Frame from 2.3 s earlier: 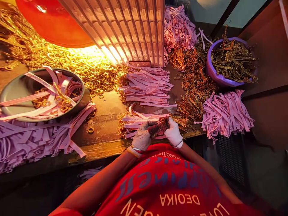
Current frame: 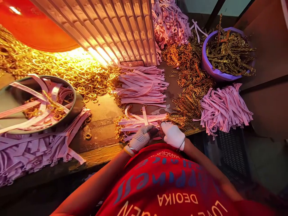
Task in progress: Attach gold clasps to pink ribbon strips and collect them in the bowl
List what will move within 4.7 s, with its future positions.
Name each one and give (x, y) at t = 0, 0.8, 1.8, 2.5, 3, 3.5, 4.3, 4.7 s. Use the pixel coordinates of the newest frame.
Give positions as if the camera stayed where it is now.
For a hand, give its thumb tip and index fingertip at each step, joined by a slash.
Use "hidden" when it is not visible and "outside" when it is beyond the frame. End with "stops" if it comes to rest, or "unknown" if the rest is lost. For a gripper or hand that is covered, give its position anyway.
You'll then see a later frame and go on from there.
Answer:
pink ribbon strip: (145, 116) (146, 116) (151, 123) hidden hidden hidden hidden hidden
pink ribbon strip: hidden hidden hidden hidden hidden hidden (139, 93) (143, 101)
gold clasp: hidden hidden hidden (173, 106) (161, 121) (160, 130) (165, 122) (165, 119)
left hand: (159, 131)/(158, 134) (160, 130)/(160, 132) (137, 122)/(136, 121) (152, 122)/(151, 114) (159, 125)/(155, 115) (162, 132)/(161, 126) (156, 87)/(152, 87) unknown

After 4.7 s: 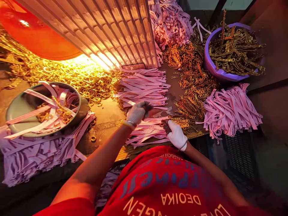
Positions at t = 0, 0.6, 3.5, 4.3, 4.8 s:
pink ribbon strip: (144, 105) (150, 123) hidden hidden hidden
gold clasp: (165, 123) (158, 132) hidden hidden hidden
gold clasp: hidden hidden (175, 124) (166, 128) (165, 132)
right hand: (166, 127)/(162, 125) (162, 139)/(162, 135) (175, 126)/(174, 120) (163, 138)/(162, 129) unknown

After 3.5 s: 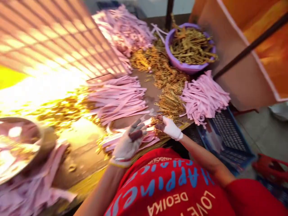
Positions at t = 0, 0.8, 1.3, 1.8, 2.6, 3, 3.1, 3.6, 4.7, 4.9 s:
pink ribbon strip: hidden hidden hidden hidden (116, 103) (118, 104) (117, 103) (126, 127) (133, 129) (131, 129)
gold clasp: (155, 122) (148, 128) (148, 133) (149, 138) (150, 123) (149, 127) (148, 128) (143, 130) (145, 138) (144, 137)
left hand: (141, 134)/(137, 124) (144, 136)/(144, 127) unknown
right hand: (155, 124)/(155, 119) (148, 139)/(145, 131) unknown

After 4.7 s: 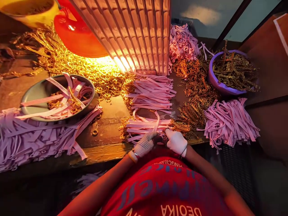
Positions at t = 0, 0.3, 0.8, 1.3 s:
pink ribbon strip: (157, 122) (156, 122) (157, 123) (151, 125)
gold clasp: (164, 135) (163, 134) (163, 137) (175, 127)
left hand: (163, 137)/(160, 142) (164, 135)/(161, 142) (162, 141)/(163, 143) (134, 122)/(131, 126)
right hand: (167, 139)/(165, 134) (168, 139)/(165, 135) (170, 145)/(167, 141) (175, 134)/(175, 132)

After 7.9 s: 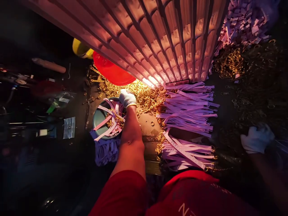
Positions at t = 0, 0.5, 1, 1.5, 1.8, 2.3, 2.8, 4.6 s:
handful of gold rings: (126, 92) (141, 112) (164, 140) (200, 187) (198, 187) (202, 187) hidden hidden
gold clasp: hidden hidden (262, 142) (220, 166) (215, 174) (214, 181) (206, 177) (213, 166)

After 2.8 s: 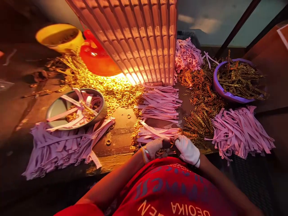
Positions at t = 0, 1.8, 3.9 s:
pink ribbon strip: hidden (161, 103) (158, 133)
gold clasp: (172, 143) (177, 137) (182, 135)
right hand: (174, 150)/(172, 144) (177, 141)/(174, 139) (184, 138)/(184, 135)

